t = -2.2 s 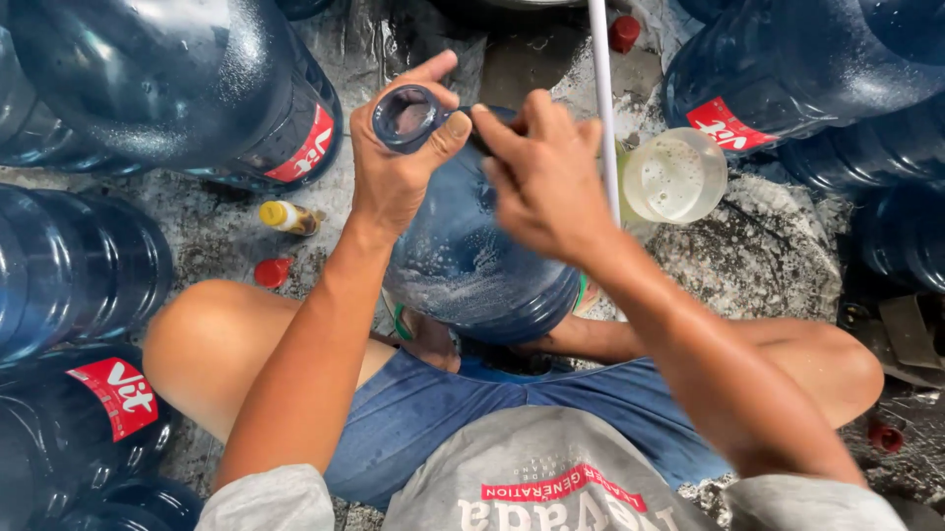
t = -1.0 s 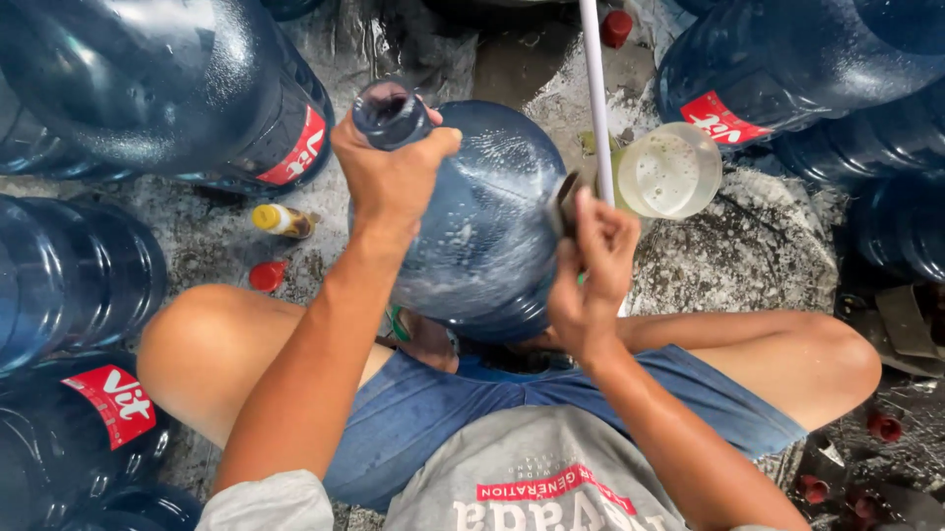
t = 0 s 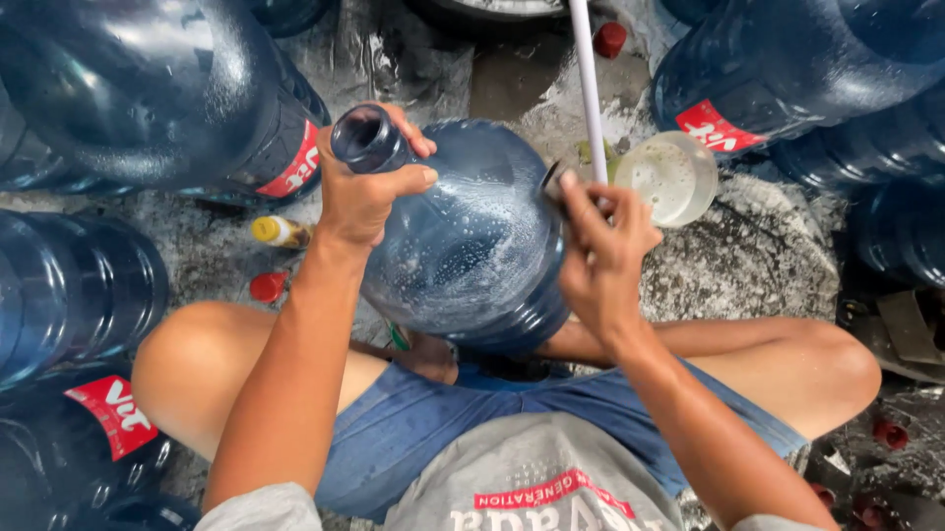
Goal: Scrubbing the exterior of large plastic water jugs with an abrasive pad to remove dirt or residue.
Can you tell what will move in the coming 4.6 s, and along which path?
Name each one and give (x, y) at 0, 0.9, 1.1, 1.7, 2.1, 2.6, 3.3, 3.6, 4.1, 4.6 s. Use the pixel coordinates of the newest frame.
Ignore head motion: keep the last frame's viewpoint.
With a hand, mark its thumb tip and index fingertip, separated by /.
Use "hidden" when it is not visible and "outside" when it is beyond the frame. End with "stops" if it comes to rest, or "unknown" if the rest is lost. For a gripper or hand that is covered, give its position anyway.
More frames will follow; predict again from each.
large blue plastic water jug: (464, 232) (455, 231) (458, 237) (455, 250) (438, 244) (458, 233) (465, 235) (463, 239) (467, 247) (473, 256)
dark abrasive scrubbing pad: (563, 187) (482, 276) (538, 172) (476, 139) (505, 241) (525, 284) (517, 283) (503, 224) (521, 164) (439, 142)
left hand: (441, 172)/(408, 142) (446, 185)/(417, 153) (445, 188)/(416, 156) (432, 194)/(409, 90) (429, 150)/(372, 122) (411, 146)/(392, 143) (432, 172)/(398, 144) (430, 175)/(396, 147) (426, 179)/(396, 152) (431, 178)/(413, 105)
right hand: (571, 235)/(553, 196) (520, 304)/(458, 260) (559, 209)/(528, 159) (499, 161)/(461, 133) (526, 286)/(497, 239) (536, 301)/(536, 281) (543, 296)/(504, 271) (539, 243)/(488, 203) (547, 198)/(500, 165) (467, 159)/(441, 151)

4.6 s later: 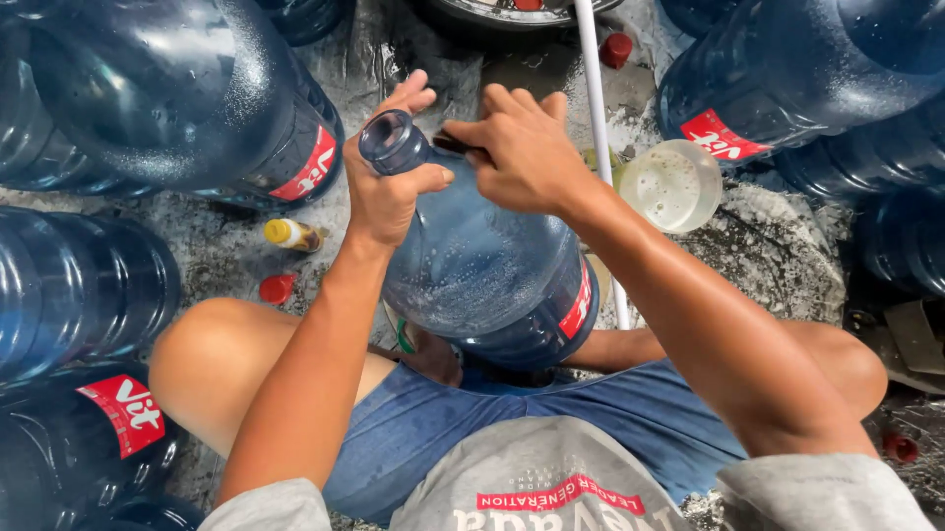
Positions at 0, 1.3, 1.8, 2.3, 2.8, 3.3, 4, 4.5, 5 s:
large blue plastic water jug: (486, 254) (475, 241) (475, 234) (474, 227) (485, 234) (475, 231) (469, 229) (488, 219) (490, 192)
dark abrasive scrubbing pad: (455, 143) (549, 215) (541, 260) (536, 216) (577, 179) (484, 236) (490, 221) (674, 190) (581, 147)
left hand: (447, 177)/(432, 106) (444, 159)/(416, 147) (443, 171)/(410, 145) (423, 150)/(389, 136) (445, 178)/(408, 137) (427, 153)/(395, 135) (432, 155)/(403, 137) (429, 170)/(408, 138) (466, 165)/(444, 95)
right hand: (482, 160)/(457, 152) (563, 251)/(550, 218) (561, 273)/(540, 248) (551, 247)/(533, 215) (580, 222)/(561, 188) (517, 251)/(466, 216) (528, 247)/(475, 211) (681, 209)/(673, 197) (591, 170)/(594, 132)

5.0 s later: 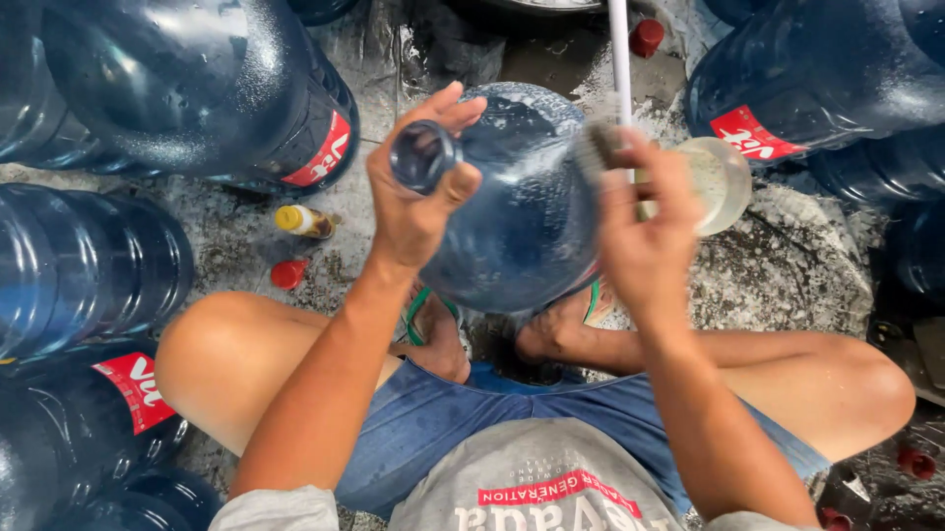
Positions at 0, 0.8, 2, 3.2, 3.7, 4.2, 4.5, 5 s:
large blue plastic water jug: (502, 199) (502, 226) (497, 188) (472, 198) (474, 174) (472, 173) (484, 198) (474, 194)
dark abrasive scrubbing pad: (602, 150) (545, 184) (694, 192) (543, 130) (548, 107) (533, 239) (546, 124) (558, 208)
left hand: (478, 172)/(458, 94) (493, 185)/(468, 125) (403, 154)/(368, 114) (376, 144)/(344, 144) (397, 147)/(350, 136) (368, 121)/(321, 124) (391, 145)/(358, 137) (391, 148)/(347, 134)
right hand: (611, 176)/(617, 136) (566, 204)/(544, 166) (693, 206)/(700, 195) (553, 159)/(558, 122) (556, 143)/(556, 99) (522, 264)/(542, 220) (562, 148)/(550, 110) (553, 249)/(558, 202)

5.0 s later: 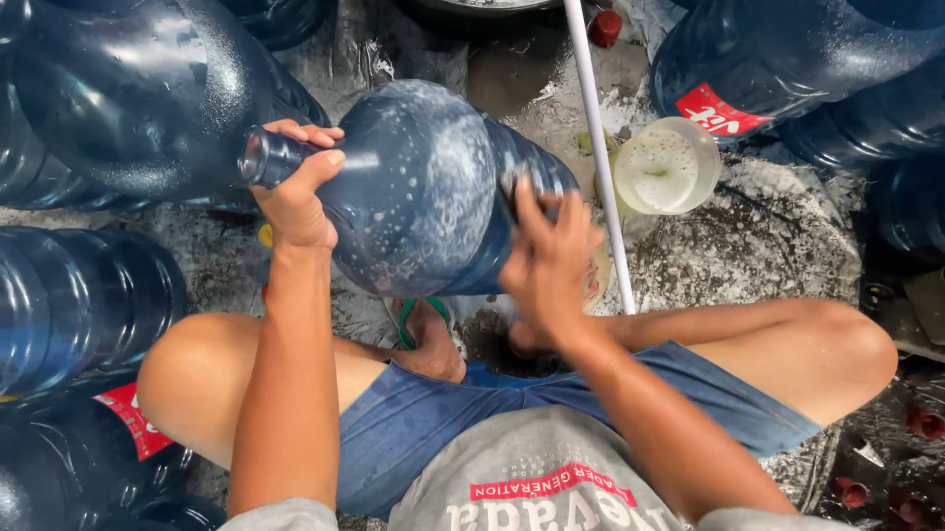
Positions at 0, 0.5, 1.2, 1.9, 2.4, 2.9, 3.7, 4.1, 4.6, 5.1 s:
large blue plastic water jug: (436, 189) (430, 207) (431, 198) (427, 184) (422, 195) (431, 198) (427, 198) (429, 198) (448, 174) (441, 188)
dark abrasive scrubbing pad: (518, 195) (492, 273) (497, 260) (499, 227) (501, 187) (506, 133) (519, 212) (517, 153) (649, 157) (656, 151)
left hand: (349, 152)/(305, 142) (336, 147)/(298, 141) (335, 151)/(296, 141) (322, 134)/(285, 140) (326, 146)/(291, 142) (335, 147)/(299, 137) (326, 148)/(282, 153) (322, 148)/(263, 164) (353, 138)/(302, 116) (329, 117)/(292, 123)
right hand: (519, 235)/(517, 188) (487, 297)/(495, 249) (505, 290)/(500, 242) (496, 261)/(495, 216) (504, 226)/(503, 173) (517, 162)/(510, 119) (516, 244)/(520, 195) (523, 191)/(521, 145) (635, 187)/(639, 156) (649, 168)/(656, 143)

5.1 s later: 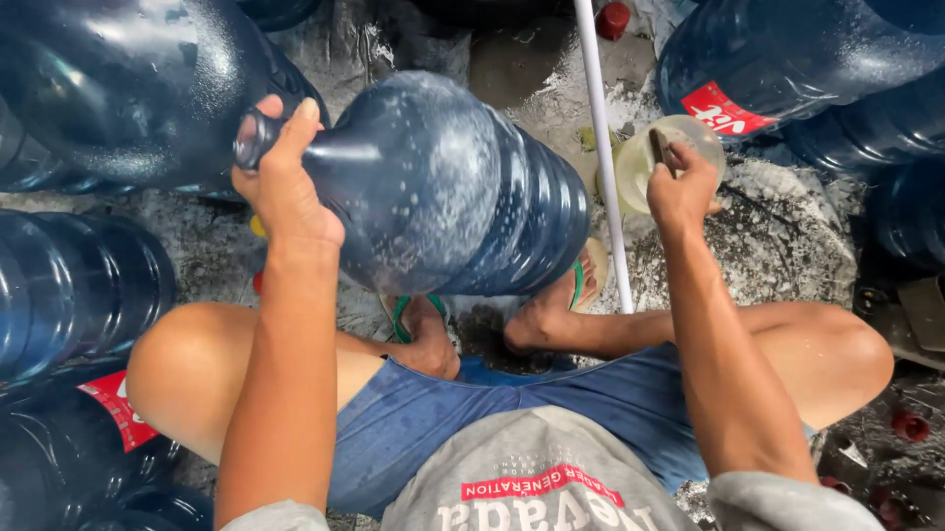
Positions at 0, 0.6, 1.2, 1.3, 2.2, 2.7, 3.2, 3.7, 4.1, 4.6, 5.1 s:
large blue plastic water jug: (443, 186) (444, 156) (434, 154) (428, 154) (440, 167) (460, 198) (470, 191) (429, 183) (457, 176) (463, 192) (468, 192)
dark abrasive scrubbing pad: (661, 150) (518, 250) (515, 234) (523, 210) (539, 210) (525, 120) (663, 159) (636, 149) (572, 144) (583, 168) (577, 173)
left hand: (327, 108)/(288, 113) (327, 129)/(289, 128) (313, 129)/(284, 143) (313, 130)/(284, 144) (321, 109)/(279, 111) (379, 153)/(341, 148) (394, 183)/(359, 141) (304, 131)/(257, 132) (363, 151)/(310, 138) (385, 167)/(335, 148) (404, 164)/(353, 123)
right hand: (654, 167)/(662, 142) (509, 271)/(529, 238) (497, 259)/(521, 228) (507, 236)/(534, 205) (530, 236)/(551, 196) (532, 154)/(518, 124) (659, 187)/(661, 161) (627, 174)/(635, 144) (576, 169)/(573, 133) (579, 180)/(581, 150) (574, 202)/(581, 167)

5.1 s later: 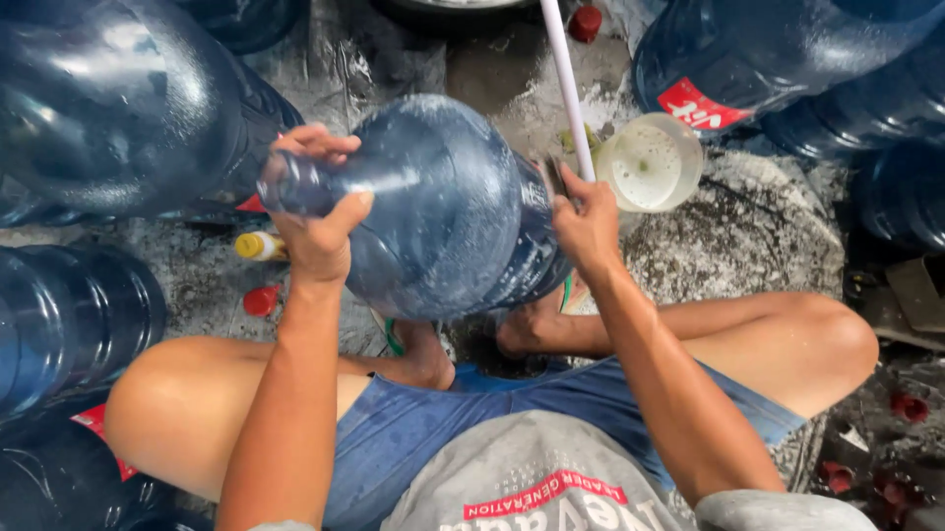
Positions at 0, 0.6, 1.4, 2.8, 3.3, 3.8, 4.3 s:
large blue plastic water jug: (443, 207) (434, 207) (443, 211) (432, 180) (433, 193) (442, 189) (450, 191)
dark abrasive scrubbing pad: (557, 178) (522, 197) (550, 195) (568, 181) (552, 161) (602, 193) (646, 160)
left hand: (377, 183)/(323, 146) (362, 193)/(315, 169) (382, 203)/(341, 181) (345, 152)/(306, 150) (363, 161)/(320, 158) (347, 159)/(308, 148) (343, 159)/(307, 147)
right hand: (556, 207)/(560, 173) (528, 229)/(538, 180) (547, 225)/(554, 183) (556, 207)/(569, 171) (549, 193)/(556, 156) (611, 222)/(611, 188) (646, 176)/(644, 161)

